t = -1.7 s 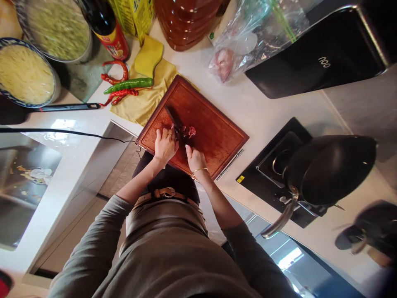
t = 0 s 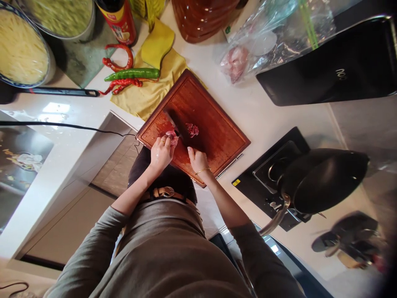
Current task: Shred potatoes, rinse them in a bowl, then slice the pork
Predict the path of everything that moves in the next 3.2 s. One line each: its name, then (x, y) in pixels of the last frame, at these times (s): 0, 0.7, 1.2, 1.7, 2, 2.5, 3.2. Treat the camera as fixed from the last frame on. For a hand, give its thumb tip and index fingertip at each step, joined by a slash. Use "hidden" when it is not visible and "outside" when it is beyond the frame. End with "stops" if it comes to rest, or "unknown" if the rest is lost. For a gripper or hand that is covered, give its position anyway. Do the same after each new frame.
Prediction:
cleaver with black handle: (178, 132) (180, 134) (184, 139) (175, 131) (181, 125) (195, 125) (192, 149)
left hand: (174, 145)/(173, 136) (175, 144)/(172, 136) (174, 145)/(172, 137) (174, 145)/(173, 138) (174, 144)/(172, 137) (174, 140)/(169, 130) (187, 124)/(183, 120)
right hand: (188, 146)/(187, 155) (192, 152)/(190, 160) (194, 156)/(194, 163) (185, 150)/(188, 155) (193, 141)/(190, 155) (202, 148)/(197, 157) (195, 161)/(203, 160)

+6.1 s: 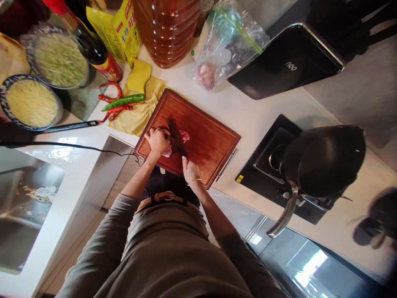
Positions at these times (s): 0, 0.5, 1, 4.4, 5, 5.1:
cleaver with black handle: (177, 139) (188, 137) (192, 151) (176, 151) (170, 152) (170, 152)
left hand: (168, 136)/(169, 136) (171, 137)/(170, 136) (172, 124)/(174, 124) unknown
right hand: (183, 156)/(183, 164) (197, 155)/(191, 167) (199, 160)/(197, 165) (187, 166)/(188, 169) (181, 168)/(187, 171) (180, 167)/(186, 171)

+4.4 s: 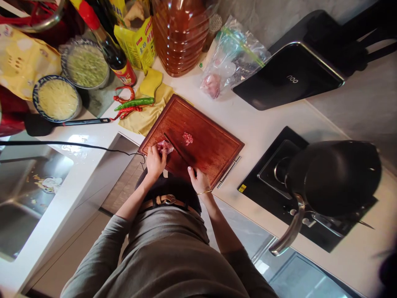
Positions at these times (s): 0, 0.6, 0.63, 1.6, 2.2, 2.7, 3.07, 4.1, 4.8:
cleaver with black handle: (179, 152) (173, 153) (173, 153) (180, 143) (175, 149) (186, 149) (177, 150) (194, 144) (181, 149)
right hand: (188, 167)/(189, 172) (182, 169)/(187, 174) (182, 168)/(187, 173) (190, 159)/(187, 171) (182, 163)/(188, 168) (195, 164)/(192, 172) (184, 166)/(188, 171) (205, 156)/(199, 169) unknown

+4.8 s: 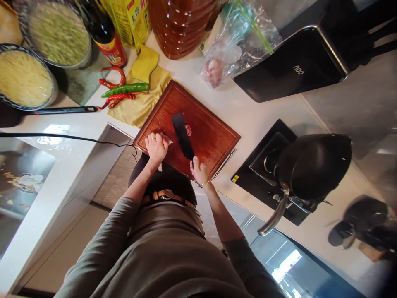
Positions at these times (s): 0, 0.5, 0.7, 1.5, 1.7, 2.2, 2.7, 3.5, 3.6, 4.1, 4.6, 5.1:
cleaver with black handle: (180, 142) (170, 146) (166, 140) (179, 138) (185, 136) (165, 139) (189, 135) (166, 142) (167, 145) (166, 141) (177, 136) (171, 145)

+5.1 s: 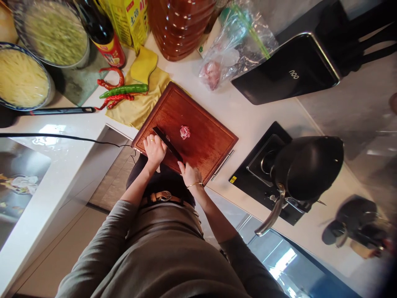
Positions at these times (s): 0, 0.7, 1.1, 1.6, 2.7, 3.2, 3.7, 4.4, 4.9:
cleaver with black handle: (169, 146) (185, 137) (177, 143) (180, 140) (174, 149) (172, 138) (178, 140) (181, 135) (171, 152)
right hand: (177, 162)/(183, 166) (194, 155)/(187, 166) (185, 161)/(184, 166) (188, 159)/(188, 164) (181, 164)/(183, 170) (183, 155)/(182, 164) (188, 158)/(187, 166) (190, 154)/(187, 162) (180, 165)/(182, 171)

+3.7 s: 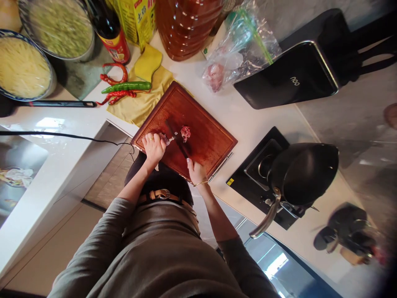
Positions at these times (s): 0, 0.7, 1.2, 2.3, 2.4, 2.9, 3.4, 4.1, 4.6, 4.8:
cleaver with black handle: (179, 140) (182, 135) (171, 151) (172, 136) (174, 136) (173, 140) (174, 141) (171, 142) (179, 141) (182, 136)
right hand: (187, 158)/(186, 166) (190, 154)/(187, 162) (179, 164)/(180, 171) (179, 153)/(177, 162) (184, 153)/(180, 164) (181, 157)/(184, 163) (182, 157)/(185, 162) (178, 159)/(180, 164) (187, 156)/(185, 165) (189, 155)/(185, 163)

